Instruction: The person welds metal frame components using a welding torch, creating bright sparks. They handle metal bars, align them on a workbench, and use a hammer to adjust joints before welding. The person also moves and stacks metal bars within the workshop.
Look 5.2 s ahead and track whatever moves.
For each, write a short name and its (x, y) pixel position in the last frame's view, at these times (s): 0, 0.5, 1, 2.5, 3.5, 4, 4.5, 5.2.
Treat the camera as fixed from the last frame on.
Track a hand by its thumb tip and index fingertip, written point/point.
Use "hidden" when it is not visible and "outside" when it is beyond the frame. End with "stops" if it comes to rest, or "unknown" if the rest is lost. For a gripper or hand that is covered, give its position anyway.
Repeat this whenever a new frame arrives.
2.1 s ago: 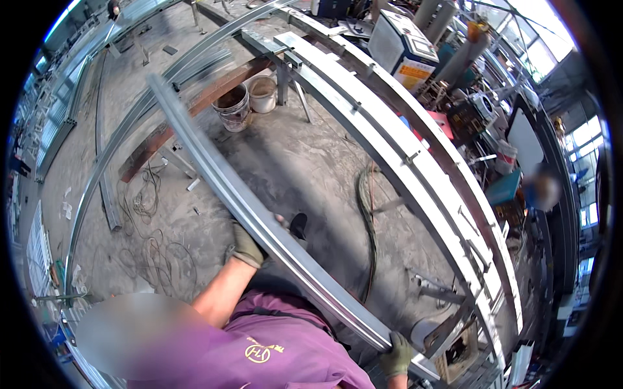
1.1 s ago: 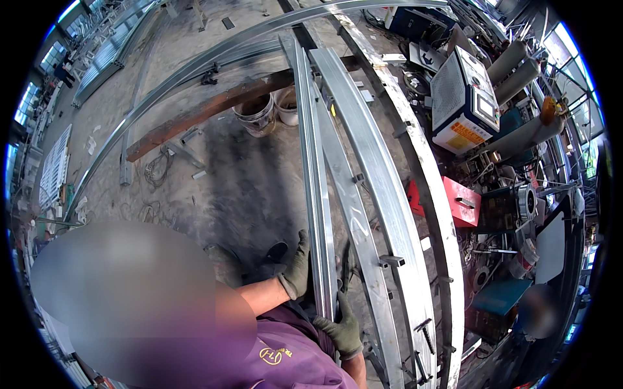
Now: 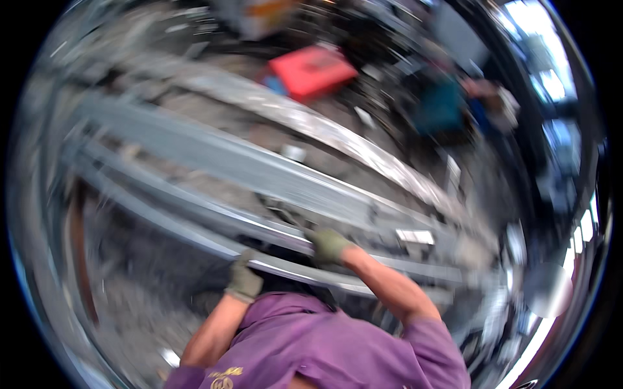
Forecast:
long galvanized steel channel: (243, 220) (323, 255) (334, 257) (240, 202) stops
long galvanized steel channel: (224, 247) (295, 280) (298, 276) (293, 276) (227, 223) (238, 224) (303, 265) (335, 270)
left hand: (250, 253)/(259, 252) (242, 253)/(248, 254) (243, 242)/(249, 248) (182, 233)/(196, 229) (227, 210)/(228, 222) (236, 207)/(236, 216) (198, 212)/(194, 217) (349, 263)/(347, 258)
right hand: (319, 252)/(308, 237) (289, 250)/(287, 246) (300, 249)/(300, 242) (305, 276)/(308, 266) (328, 274)/(328, 259) (329, 271)/(331, 264) (344, 278)/(342, 275) (350, 278)/(348, 273)

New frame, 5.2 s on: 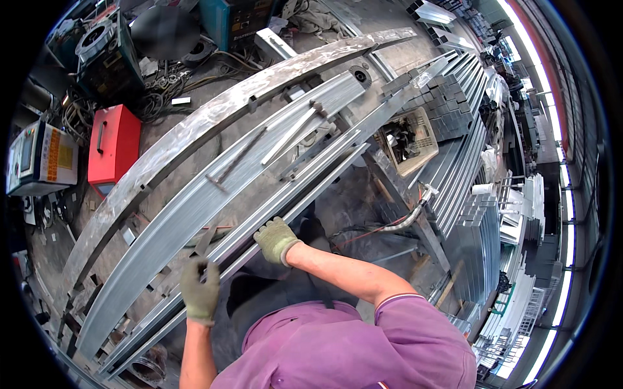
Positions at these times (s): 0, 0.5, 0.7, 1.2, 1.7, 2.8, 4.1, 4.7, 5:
long galvanized steel channel: (243, 233) (255, 223) (259, 212) (280, 193) (289, 199) (292, 189) (282, 198) (284, 197) (295, 187)
long galvanized steel channel: (251, 251) (274, 231) (274, 231) (274, 231) (274, 231) (288, 223) (288, 223) (288, 222) (295, 213)
small rectangular metal end cap: hidden hidden hidden (387, 148) (399, 143) (357, 141) (357, 145) stops
left hand: (213, 265)/(208, 263) (305, 189)/(293, 175) (295, 194)/(287, 180) (297, 195)/(293, 177) (302, 194)/(299, 177) (345, 187)/(340, 168) (330, 170)/(321, 156) (331, 169)/(322, 157) (349, 170)/(341, 151)
right hand: (266, 244)/(263, 240) (383, 164)/(379, 163) (399, 166)/(397, 169) (385, 151)/(393, 151) (408, 144)/(403, 143) (361, 148)/(360, 143) (363, 150)/(358, 147) stops

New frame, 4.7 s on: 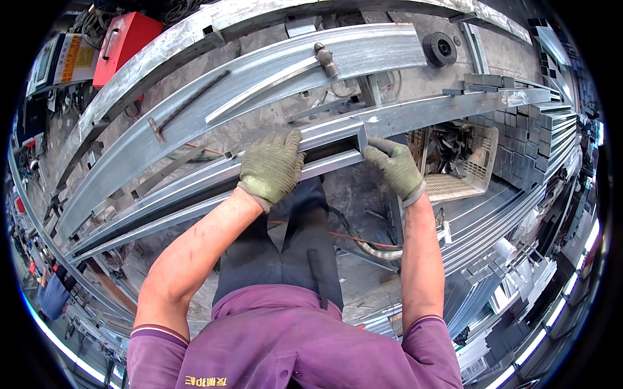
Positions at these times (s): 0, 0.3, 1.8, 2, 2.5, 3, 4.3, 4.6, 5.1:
long galvanized steel channel: (219, 201) (220, 201) (229, 195) (227, 194) (228, 194) (225, 195) (219, 192) (217, 190) (237, 186)
left hand: (301, 158)/(297, 135) (317, 176)/(317, 143) (312, 176)/(308, 162) (315, 177)/(310, 161) (315, 156)/(311, 128) (306, 164)/(304, 137) (323, 153)/(319, 124) (324, 175)/(330, 149) (321, 168)/(324, 152)
right hand: (367, 150)/(364, 140) (367, 146)/(364, 139) (353, 161)/(362, 146) (350, 153)/(360, 142) (351, 150)/(362, 138) (353, 156)/(363, 141) (343, 161)/(363, 135) (341, 165)/(362, 134) (348, 170)/(365, 137)

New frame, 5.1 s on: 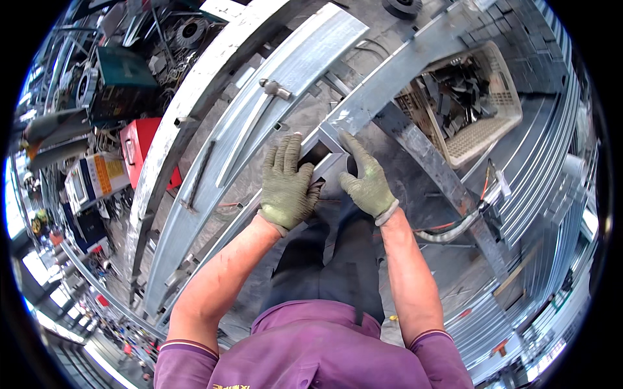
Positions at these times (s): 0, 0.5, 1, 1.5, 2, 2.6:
long galvanized steel channel: (237, 222) (243, 213) (242, 212) (240, 215) (242, 215) (245, 210)
long galvanized steel channel: (240, 230) (245, 222) (244, 219) (243, 222) (245, 223) (249, 219)
left hand: (316, 185)/(309, 170) (314, 180)/(309, 167) (323, 178)/(313, 166) (324, 177)/(315, 163) (326, 178)/(317, 164) (325, 169)/(332, 140)
right hand: (344, 174)/(345, 135) (350, 162)/(342, 143) stops

